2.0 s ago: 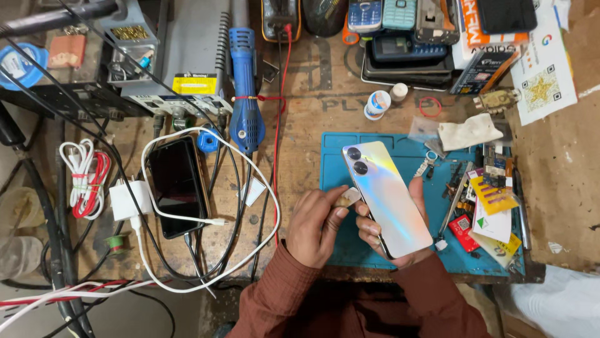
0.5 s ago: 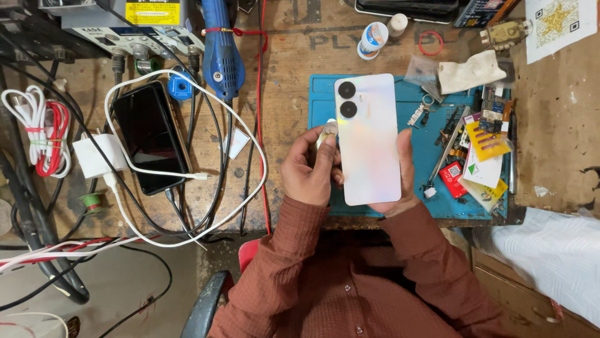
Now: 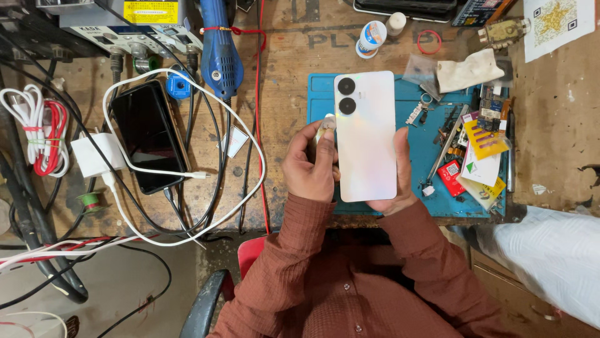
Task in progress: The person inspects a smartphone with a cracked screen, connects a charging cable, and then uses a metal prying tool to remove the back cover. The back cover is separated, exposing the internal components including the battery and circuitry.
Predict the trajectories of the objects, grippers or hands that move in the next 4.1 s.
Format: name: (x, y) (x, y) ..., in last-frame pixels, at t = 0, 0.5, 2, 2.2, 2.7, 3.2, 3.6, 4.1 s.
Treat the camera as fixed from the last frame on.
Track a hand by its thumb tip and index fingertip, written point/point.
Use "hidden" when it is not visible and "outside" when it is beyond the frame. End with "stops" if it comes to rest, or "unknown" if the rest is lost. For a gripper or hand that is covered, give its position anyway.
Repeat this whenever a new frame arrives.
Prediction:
iridescent white smartphone: (367, 136) (355, 149) (359, 136) (367, 132) (379, 128) (391, 127) stops
flat metal prying tool: (326, 128) (308, 104) (324, 159) (332, 173) (356, 188) (364, 187) (371, 189) (371, 189)
left hand: (328, 135)/(329, 123) (313, 116)/(311, 104) (327, 168)/(326, 150) (335, 181)/(332, 167) (357, 191)/(366, 201) (366, 189)/(373, 200) (374, 191)/(378, 203) (374, 192)/(379, 205)
right hand: (412, 128)/(346, 117) (399, 135)/(339, 128) (402, 123)/(344, 120) (407, 123)/(342, 121) (409, 128)/(359, 114) (413, 131)/(373, 111) stops

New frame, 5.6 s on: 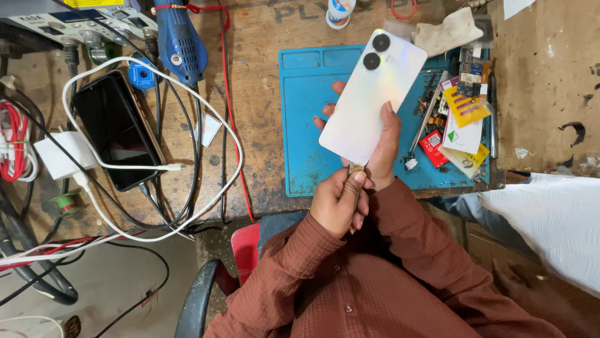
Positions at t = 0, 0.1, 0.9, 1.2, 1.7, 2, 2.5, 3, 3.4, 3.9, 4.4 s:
iridescent white smartphone: (373, 98) (376, 97) (367, 108) (367, 109) (364, 115) (346, 139) (348, 142) (346, 139) (339, 131) (340, 127) (334, 124)
flat metal prying tool: (356, 169) (356, 169) (317, 153) (318, 151) (315, 151) (291, 158) (296, 162) (338, 174) (357, 181) (350, 177) (343, 176)
left hand: (360, 172)/(369, 187) (360, 172)/(370, 188) (320, 161)/(328, 175) (324, 158)/(335, 170) (317, 151)/(329, 164) (293, 159)/(300, 175) (296, 164)/(301, 166) (337, 179)/(339, 181) (360, 186)/(360, 189) (351, 183)/(351, 188) (344, 180)/(343, 178)
right hand: (392, 101)/(352, 81) (393, 102)/(354, 80) (383, 104)/(366, 74) (376, 105)/(370, 76) (387, 119)/(369, 82) (409, 126)/(358, 116) (390, 134)/(367, 116) (393, 131)/(370, 112) (400, 130)/(373, 113) (403, 131)/(375, 116) (381, 128)/(358, 105)

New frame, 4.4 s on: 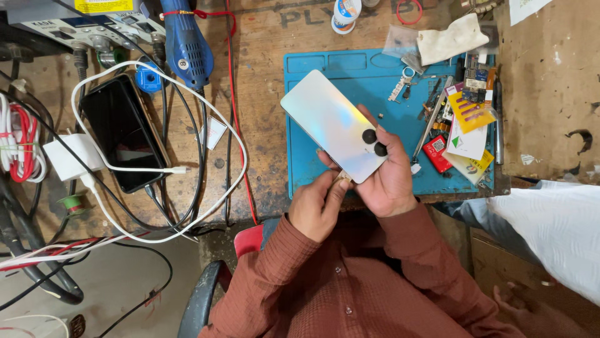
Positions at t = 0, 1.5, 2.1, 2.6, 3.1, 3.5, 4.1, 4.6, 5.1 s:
iridescent white smartphone: (335, 126) (322, 124) (329, 138) (342, 146) (343, 136) (343, 135) (347, 133) (355, 132) (356, 131)
flat metal prying tool: (343, 177) (340, 178) (328, 192) (324, 196) (325, 193) (326, 189) (320, 186) stops
left hand: (345, 181)/(343, 180) (341, 182)/(343, 195) (351, 200)/(319, 204) (347, 213)/(324, 186) (343, 200)/(315, 184) (342, 198)/(312, 190) (337, 191)/(305, 197) stops
right hand: (382, 129)/(358, 106) (373, 125)/(357, 111) (381, 139)/(333, 133) (371, 125)/(321, 136) (373, 120)/(327, 124) (374, 120)/(326, 124) (381, 126)/(329, 121) (386, 134)/(341, 118) (391, 133)/(344, 115)

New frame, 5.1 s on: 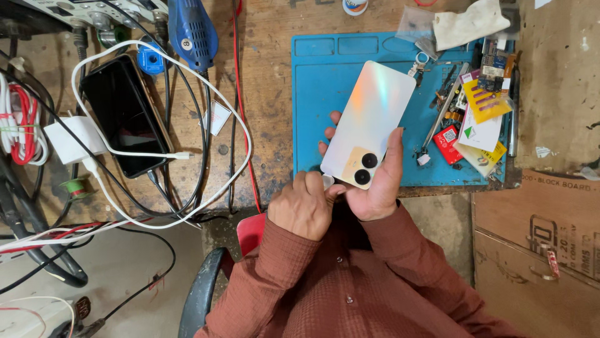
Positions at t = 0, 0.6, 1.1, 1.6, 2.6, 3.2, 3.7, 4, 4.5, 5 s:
iridescent white smartphone: (367, 125) (371, 126) (372, 124) (374, 123) (363, 129) (359, 123) (356, 125) (352, 129) (346, 126) (372, 114)
flat metal prying tool: (327, 181) (311, 178) (319, 163) (318, 164) hidden hidden hidden hidden hidden hidden
left hand: (341, 186)/(314, 188) (327, 184)/(314, 171) (318, 175)/(319, 163) (317, 176)/(317, 160) (325, 111)/(311, 91) (352, 111)/(334, 87) (354, 115)/(340, 94) (358, 122)/(348, 105) (348, 121)/(347, 111) (272, 130)/(265, 120)
right hand: (404, 129)/(355, 108) (408, 130)/(359, 107) (409, 129)/(360, 105) (410, 130)/(360, 106) (402, 131)/(348, 114) (396, 123)/(349, 112) (391, 125)/(342, 117) (386, 124)/(340, 121) (382, 124)/(338, 121) (401, 111)/(353, 98)

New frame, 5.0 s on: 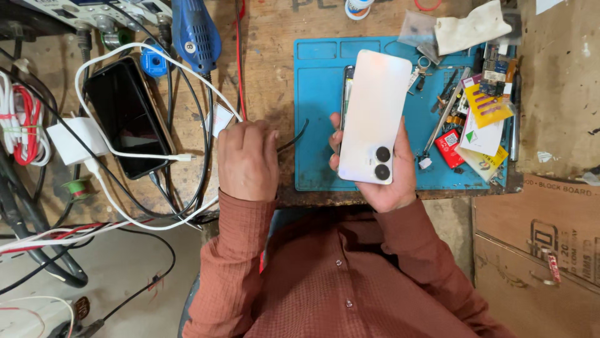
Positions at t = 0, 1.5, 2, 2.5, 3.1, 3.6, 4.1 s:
flat metal prying tool: hidden (330, 170) (327, 188) (328, 180) (333, 189) (326, 179) (328, 182)
left hand: (273, 133)/(266, 123) (317, 184)/(326, 168) (310, 194)/(323, 181) (356, 202)/(317, 177) (351, 191)/(316, 192) (354, 188)/(313, 183) (371, 203)/(320, 191)
right hand: (404, 115)/(356, 101) (409, 105)/(360, 93) (399, 104)/(342, 103) (395, 107)/(338, 106) (400, 111)/(343, 103) (418, 129)/(366, 100) (421, 139)/(367, 101)

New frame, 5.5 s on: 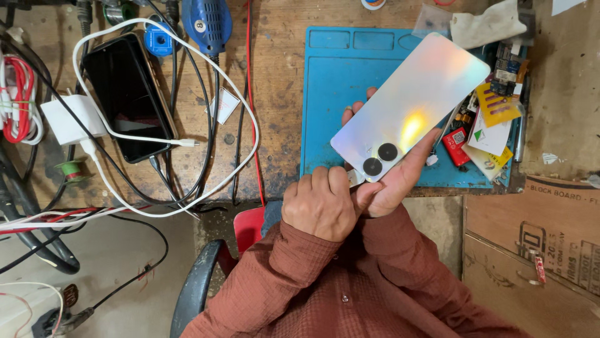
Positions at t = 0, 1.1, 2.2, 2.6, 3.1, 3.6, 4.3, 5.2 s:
iridescent white smartphone: (410, 108) (418, 103) (390, 153) (390, 146) (389, 144) (386, 146) (382, 145) (388, 148)
flat metal prying tool: (355, 177) (333, 167) (345, 105) (346, 139) (347, 140) (345, 141) (340, 133) (347, 139)
left hand: (380, 186)/(336, 191) (352, 174)/(338, 161) (340, 114)/(341, 92) (345, 143)/(343, 130) (345, 146)/(344, 135) (347, 147)/(348, 140) (342, 135)/(341, 134) (346, 148)/(345, 144)
right hand: (444, 132)/(395, 90) (432, 132)/(407, 87) (429, 122)/(368, 123) (424, 114)/(369, 119) (427, 114)/(369, 119) (427, 116)/(366, 121) (424, 115)/(361, 124) (424, 117)/(365, 127)

